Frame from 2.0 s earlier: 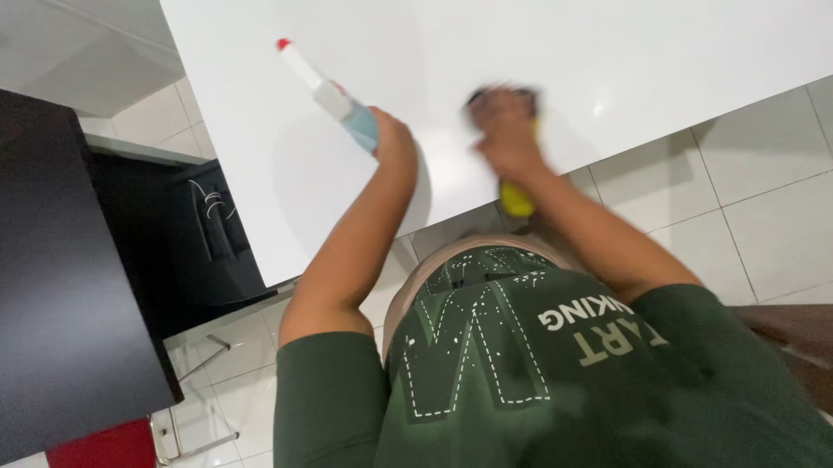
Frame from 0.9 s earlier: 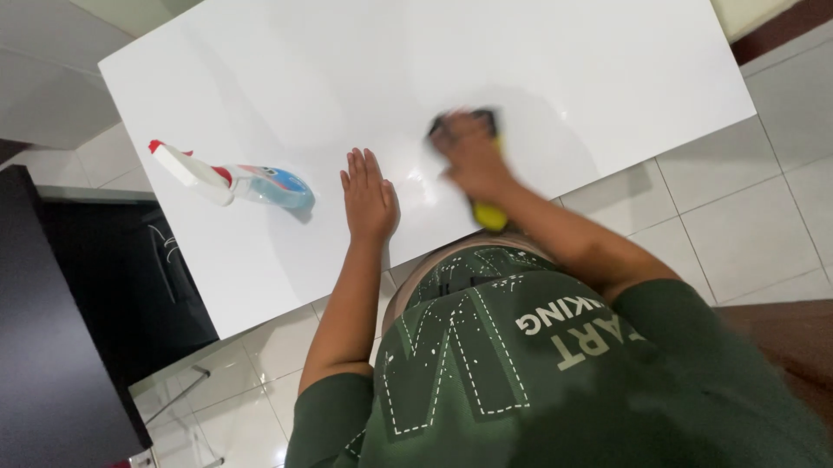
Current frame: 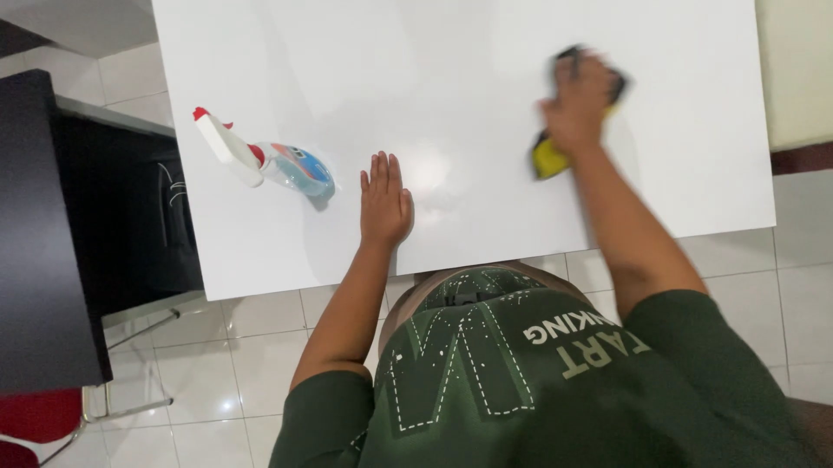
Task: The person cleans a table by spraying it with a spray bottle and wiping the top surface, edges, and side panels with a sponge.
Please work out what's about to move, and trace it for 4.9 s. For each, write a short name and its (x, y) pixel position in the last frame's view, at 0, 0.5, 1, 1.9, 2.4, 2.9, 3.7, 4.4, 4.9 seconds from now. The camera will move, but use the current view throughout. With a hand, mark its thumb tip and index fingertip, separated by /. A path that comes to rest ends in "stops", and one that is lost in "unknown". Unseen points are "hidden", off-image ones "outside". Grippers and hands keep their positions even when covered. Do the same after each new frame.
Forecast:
gray and yellow sponge cloth: (577, 108) (498, 162) (620, 39) (680, 15) (446, 68) (463, 196) (475, 166) (626, 206) (418, 262)
left hand: (403, 191)/(390, 156) (402, 187)/(379, 154) (416, 191)/(398, 155) (423, 187)/(401, 151) (429, 188)/(408, 152) (416, 197)/(384, 164) (370, 259)/(361, 225) (364, 261)/(349, 227) (364, 261)/(346, 226)
right hand: (543, 108)/(565, 66) (512, 155)/(488, 137) (579, 39)/outside (647, 10)/outside (415, 90)/(416, 39) (454, 207)/(436, 192) (440, 172)/(453, 130) (605, 194)/(634, 163) (405, 281)/(396, 243)

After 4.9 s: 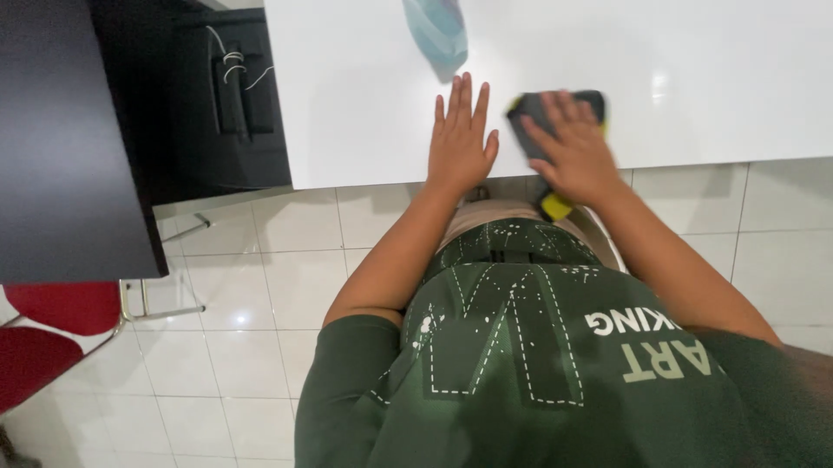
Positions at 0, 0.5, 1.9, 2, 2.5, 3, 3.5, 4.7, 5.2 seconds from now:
gray and yellow sponge cloth: (557, 140) (756, 59) (571, 118) (575, 109) (823, 118) outside (616, 147) (568, 12) (589, 83)
left hand: (494, 132)/(483, 83) (499, 134)/(488, 84) (511, 122)/(502, 75) (510, 123)/(500, 75) (514, 130)/(503, 82) (519, 130)/(499, 84) (517, 128)/(489, 83) (490, 135)/(471, 93) (498, 131)/(479, 93)
right hand: (535, 162)/(534, 114) (719, 45)/outside (543, 131)/(553, 92) (536, 138)/(553, 85) (755, 119)/(830, 79) outside (621, 162)/(600, 147) (527, 42)/outside (571, 109)/(565, 61)

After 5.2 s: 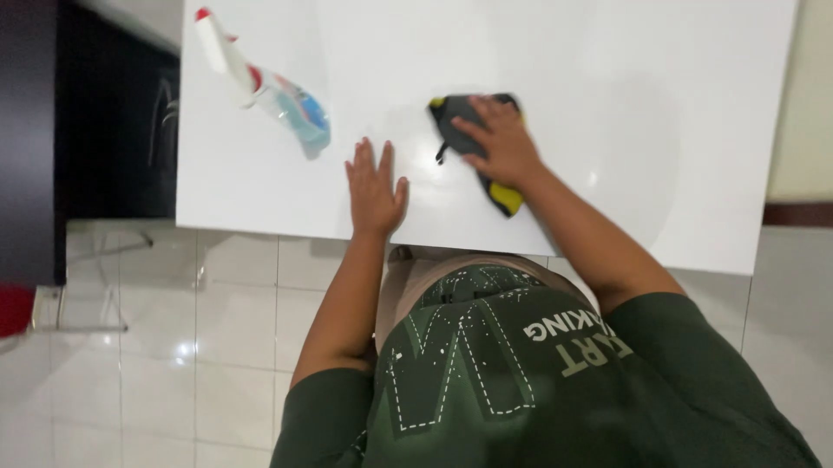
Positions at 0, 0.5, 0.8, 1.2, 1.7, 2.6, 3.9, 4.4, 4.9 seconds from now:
spray bottle with blue liquid and white trigger: (273, 94) (273, 94) (273, 94) (273, 94) (273, 94) (273, 94) (273, 94) (273, 94) (434, 194)
gray and yellow sponge cloth: (480, 140) (780, 154) (675, 150) (504, 201) (679, 218) (752, 115) (725, 212) (571, 202) (553, 179)
left hand: (404, 177)/(386, 143) (457, 178)/(439, 141) (490, 186)/(478, 150) (492, 197)/(487, 162) (487, 215)/(477, 175) (523, 228)/(506, 190) (489, 250)/(474, 216) (462, 231)/(419, 226) (440, 169)/(422, 140)
right hand: (468, 161)/(460, 121) (749, 146)/(800, 124) (643, 142)/(693, 110) (480, 205)/(489, 168) (644, 217)/(688, 193) (710, 100)/(759, 68) (693, 217)/(706, 189) (538, 214)/(555, 173) (526, 189)/(531, 154)

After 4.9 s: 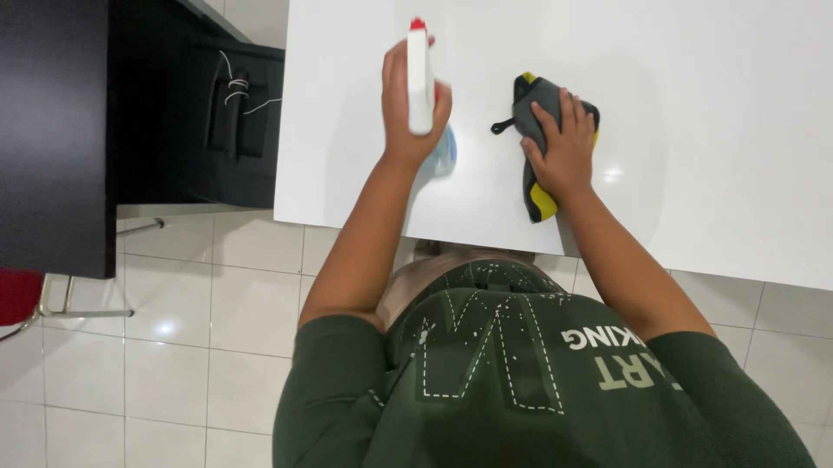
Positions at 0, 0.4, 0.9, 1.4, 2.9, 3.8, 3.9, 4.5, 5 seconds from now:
spray bottle with blue liquid and white trigger: (428, 114) (362, 248) (393, 231) (577, 108) (654, 76) stops
gray and yellow sponge cloth: (552, 137) (557, 135) (549, 135) (493, 155) (536, 126) (592, 76) (608, 74) (450, 8) (402, 54)
left hand: (439, 84)/(425, 41) (389, 212)/(386, 199) (422, 198)/(411, 168) (627, 81)/(606, 20) (359, 130)/(341, 96) (372, 131)/(354, 93) (378, 132)/(359, 94) (423, 153)/(410, 115) (398, 142)/(383, 107)
right hand: (523, 144)/(535, 107) (528, 141)/(541, 107) (519, 145)/(531, 109) (474, 167)/(479, 128) (552, 102)/(553, 85) (557, 66)/(589, 31) (576, 58)/(621, 26) (415, 2)/outside (387, 69)/(376, 28)

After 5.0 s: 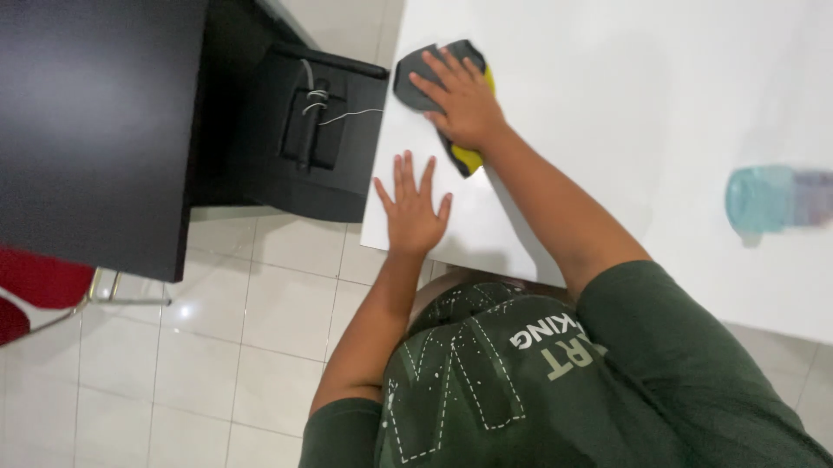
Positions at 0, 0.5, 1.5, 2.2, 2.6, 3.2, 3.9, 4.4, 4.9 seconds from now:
gray and yellow sponge cloth: (448, 99) (653, 126) (472, 110) (458, 147) (447, 160) (450, 164) (435, 132) (416, 167) (390, 88)
left hand: (449, 196)/(430, 160) (426, 196)/(405, 160) (382, 206)/(354, 173) (372, 209)/(339, 178) stops
right hand: (431, 115)/(419, 74) (617, 127)/(640, 88) (428, 97)/(442, 51) (423, 143)/(419, 99) (416, 152)/(406, 115) (415, 154)/(403, 127) (397, 121)/(384, 96) (383, 170)/(367, 132) (348, 87)/(346, 57)

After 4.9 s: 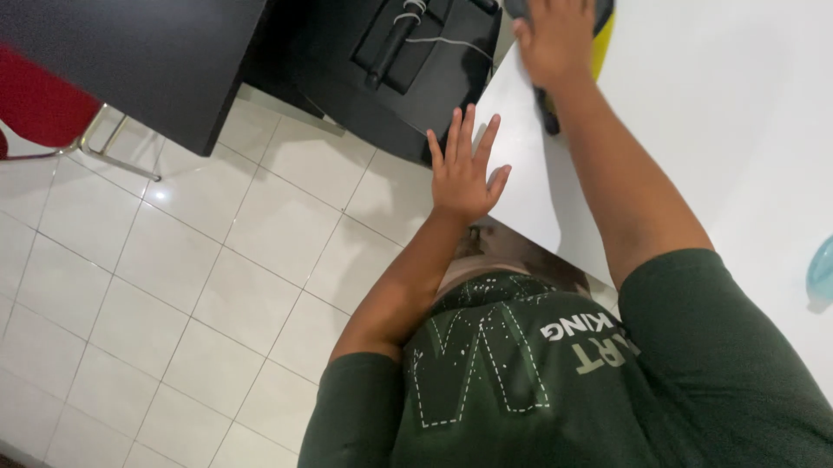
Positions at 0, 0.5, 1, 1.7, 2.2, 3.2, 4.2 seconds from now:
gray and yellow sponge cloth: (565, 39) (487, 172) (726, 271) (536, 213) (764, 189) (754, 147) (671, 128)
left hand: (507, 166)/(495, 118) (484, 162)/(465, 121) (496, 171)/(478, 132) (477, 171)/(466, 129) (486, 173)/(476, 132) stops
right hand: (519, 24)/outside (444, 198)/(428, 160) (691, 255)/(716, 221) (491, 228)/(489, 186) (743, 159)/(791, 129) (741, 115)/(793, 81) (643, 103)/(673, 57)

